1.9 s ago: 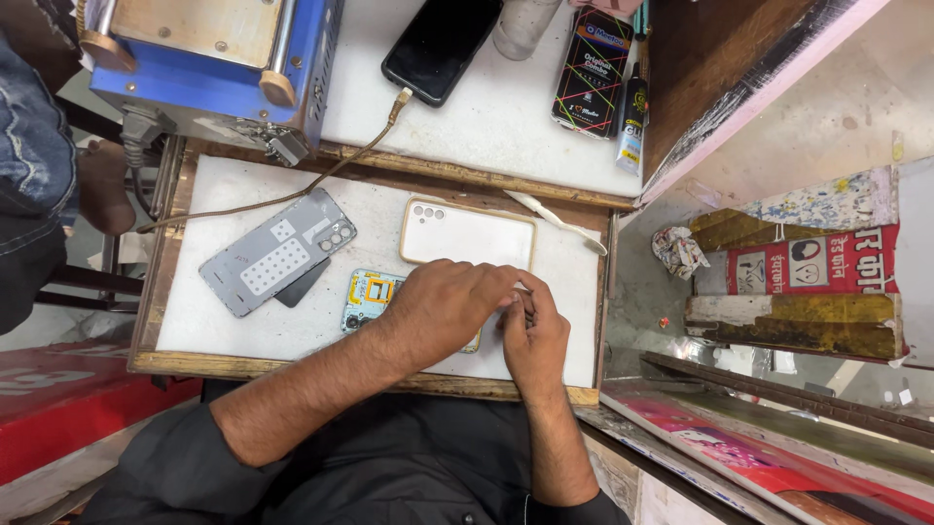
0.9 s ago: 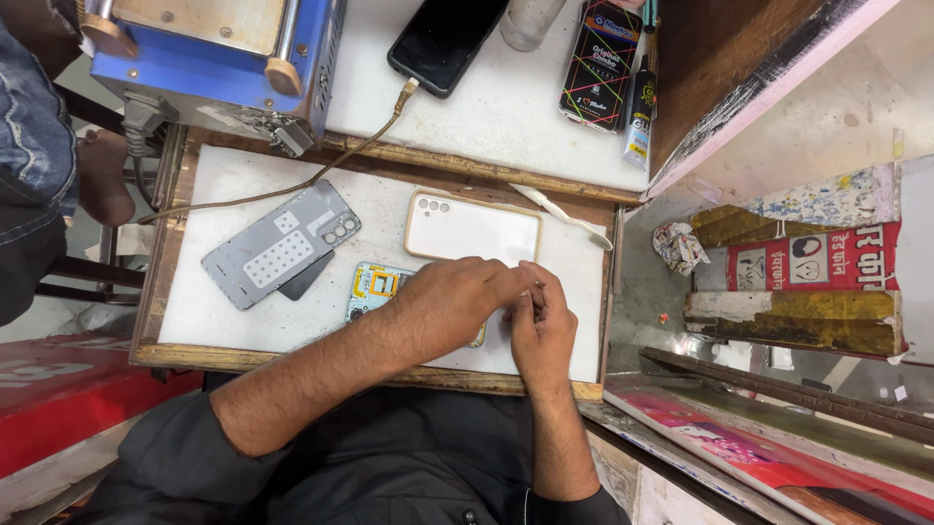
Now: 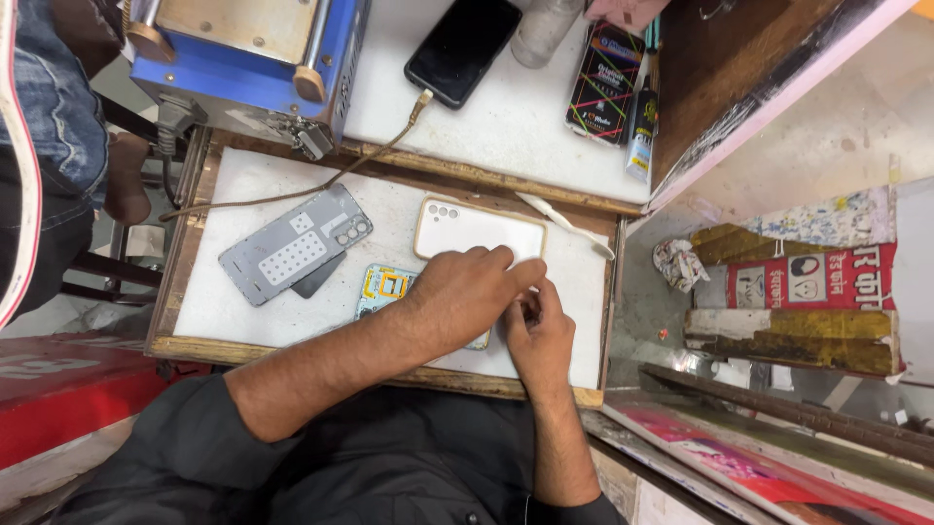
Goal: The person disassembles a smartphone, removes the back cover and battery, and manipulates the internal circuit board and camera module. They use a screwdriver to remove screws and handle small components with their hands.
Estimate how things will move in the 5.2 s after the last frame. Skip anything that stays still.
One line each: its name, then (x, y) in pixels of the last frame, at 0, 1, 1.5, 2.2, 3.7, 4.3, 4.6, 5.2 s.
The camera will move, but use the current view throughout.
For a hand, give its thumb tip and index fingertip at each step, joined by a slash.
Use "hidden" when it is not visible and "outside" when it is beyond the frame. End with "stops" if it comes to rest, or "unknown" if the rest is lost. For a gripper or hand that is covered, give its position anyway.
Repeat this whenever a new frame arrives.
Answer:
left hand: (503, 298)/(524, 271) (513, 296)/(525, 273) (513, 309)/(525, 299) (499, 306)/(538, 286) (317, 281)/(278, 256) (322, 283)/(286, 259) (327, 288)/(289, 263) (326, 290)/(289, 266)
right hand: (514, 300)/(526, 277) (505, 305)/(513, 294) (506, 307)/(516, 299) (504, 302)/(514, 297) (497, 298)/(502, 292) (505, 304)/(509, 299) (501, 298)/(507, 291) (528, 300)/(536, 295)

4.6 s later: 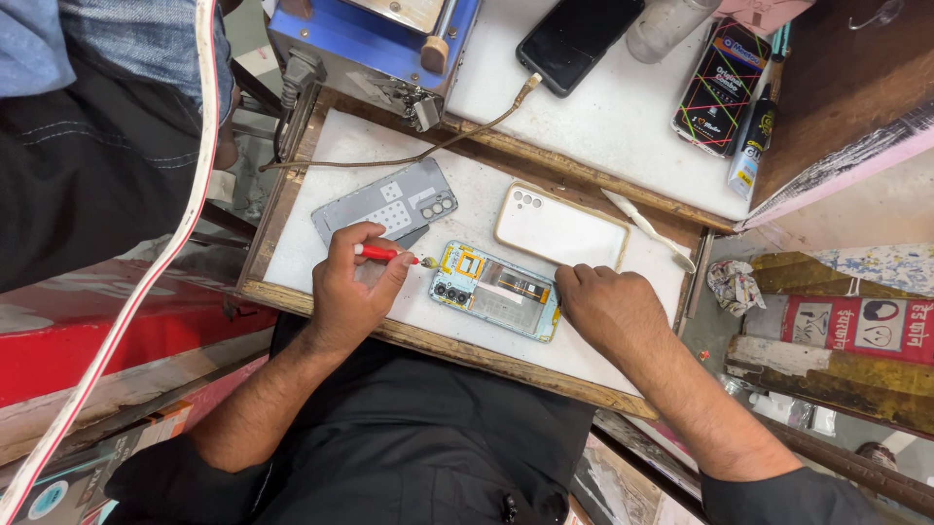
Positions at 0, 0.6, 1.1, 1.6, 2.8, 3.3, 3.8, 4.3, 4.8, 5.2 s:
red-handled screwdriver: (394, 255) (393, 258) (521, 323) (521, 321) (571, 352) (567, 345) (558, 336) (549, 326) (540, 317) (453, 287)
left hand: (407, 258)/(377, 229) (406, 260)/(378, 231) (529, 338)/(537, 302) (528, 335)/(538, 298) (565, 372)/(583, 370) (563, 371)/(584, 367) (550, 366)/(589, 352) (554, 367)/(589, 359) (558, 331)/(556, 294) (478, 297)/(461, 262)
right hand: (570, 294)/(578, 289) (598, 300)/(606, 297) (612, 335)/(601, 318) (593, 328)/(598, 320) (550, 349)/(551, 319) (561, 353)/(554, 324) (548, 362)/(555, 326) (545, 358)/(555, 317) (542, 350)/(548, 325) (538, 353)/(538, 340)

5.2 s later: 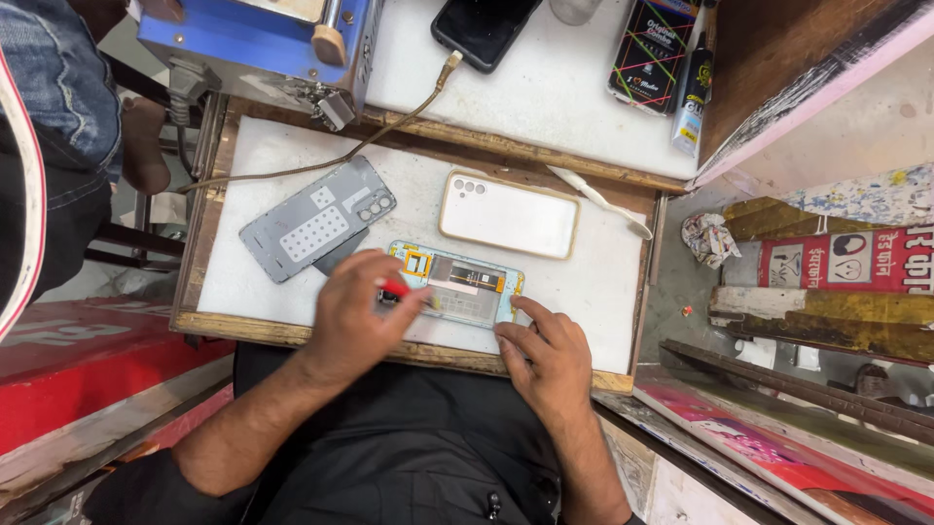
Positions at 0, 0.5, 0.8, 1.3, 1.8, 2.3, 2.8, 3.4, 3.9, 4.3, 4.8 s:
red-handled screwdriver: (398, 290) (293, 277) (282, 281) (284, 280) (287, 282) (293, 285) (427, 320) (465, 322) hidden hidden hidden
left hand: (429, 296)/(402, 263) (343, 265)/(300, 242) (345, 270)/(302, 245) (347, 272)/(308, 247) (349, 274)/(307, 249) (355, 275)/(315, 246) (485, 328)/(485, 278) (495, 331)/(502, 284) (505, 351)/(546, 337) (519, 325)/(535, 311) (525, 331)/(544, 325)
right hand: (503, 342)/(500, 330) (506, 339)/(502, 330) (506, 334)/(505, 324) (503, 329)/(503, 322) (509, 318)/(509, 310) (501, 329)/(505, 319) (524, 307)/(518, 297) (522, 307)/(517, 295) (525, 308)/(517, 296) (531, 316)/(524, 297) (529, 315)/(523, 305)

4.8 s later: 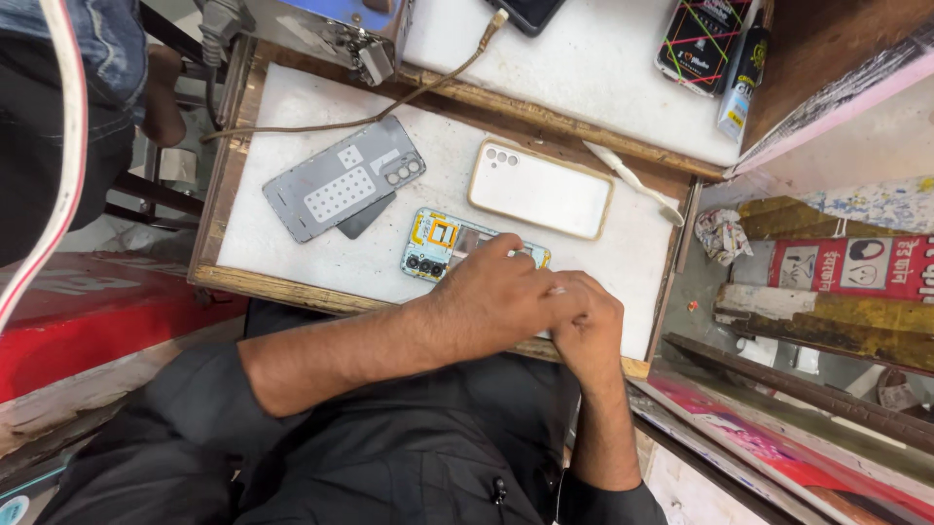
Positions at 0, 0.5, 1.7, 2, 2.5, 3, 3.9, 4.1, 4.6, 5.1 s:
red-handled screwdriver: hidden (333, 201) (270, 196) stops
left hand: (552, 309)/(573, 304) (344, 198)/(308, 127) (334, 232)/(327, 208) (280, 178)/(267, 148) (343, 53)/(323, 27) (322, 40)/(306, 18) (408, 267)/(427, 252) stops
right hand: (552, 295)/(547, 284) (525, 306)/(523, 291) (447, 287)/(451, 265) stops

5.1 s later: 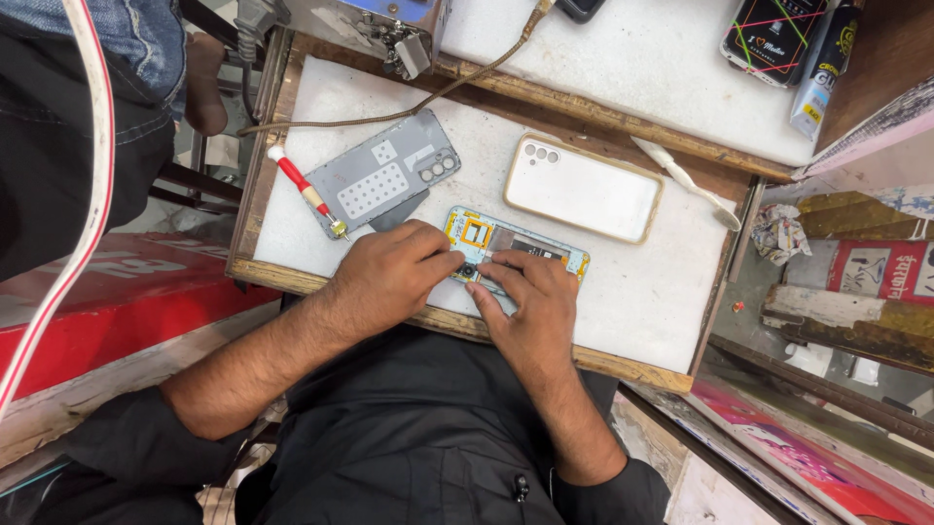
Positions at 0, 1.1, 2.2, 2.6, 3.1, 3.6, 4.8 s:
opened light-blue smartphone: (514, 255) (514, 255) (514, 255) (514, 255) (509, 258) (509, 252) (565, 258)
small thin black pry tool: hidden (464, 254) (413, 260) (425, 262) (427, 260) (442, 260) (524, 241)
small black camera bracket: (463, 270) (463, 270) (463, 270) (463, 270) (463, 270) (489, 261) (547, 240)
left hand: (442, 273)/(458, 257) (453, 248)/(470, 247) (415, 261)/(411, 252) (429, 267)/(426, 260) (429, 263)/(427, 262) (435, 268)/(439, 252) (516, 252)/(514, 237)
right hand: (472, 290)/(483, 267) (469, 289)/(481, 268) (472, 289)/(480, 265) (473, 288)/(480, 265) (461, 291)/(452, 239) (472, 270)/(497, 240) (522, 248)/(564, 220)

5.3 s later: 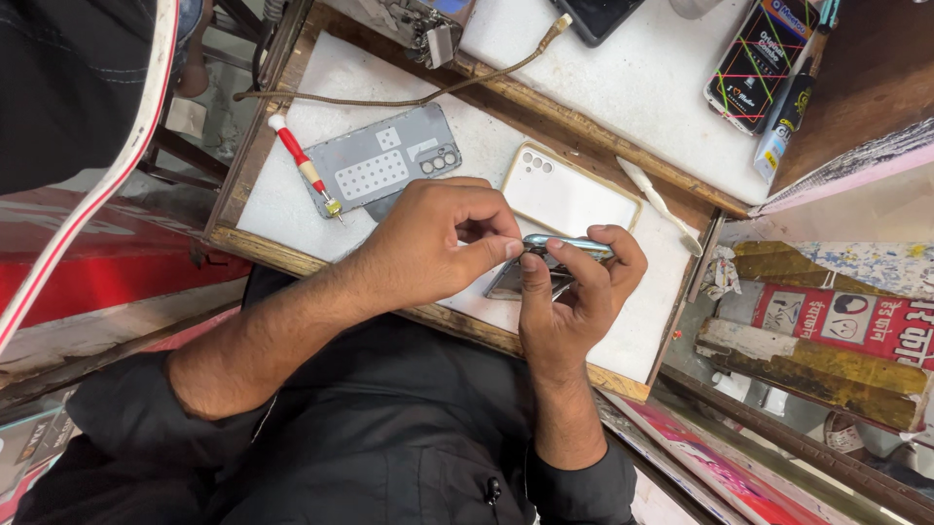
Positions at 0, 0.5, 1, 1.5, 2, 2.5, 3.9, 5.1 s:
opened light-blue smartphone: (547, 264) (547, 264) (554, 262) (557, 265) (558, 262) (552, 258) (425, 220) (511, 256)
small black camera bracket: (536, 254) (538, 256) (541, 254) (542, 259) (547, 254) (546, 251) (542, 330) (570, 190)
left hand: (516, 246)/(508, 245) (515, 250)/(509, 249) (509, 257)/(499, 249) (512, 262)/(505, 255) (518, 258)/(508, 254) (516, 259)/(509, 250) (406, 234)/(410, 225) (466, 257)/(465, 253)
right hand: (521, 258)/(553, 249) (517, 258)/(554, 253) (538, 268)/(559, 252) (538, 269)/(562, 253) (534, 261)/(571, 243) (534, 262)/(560, 260) (536, 340)/(545, 324) (543, 272)/(543, 242)

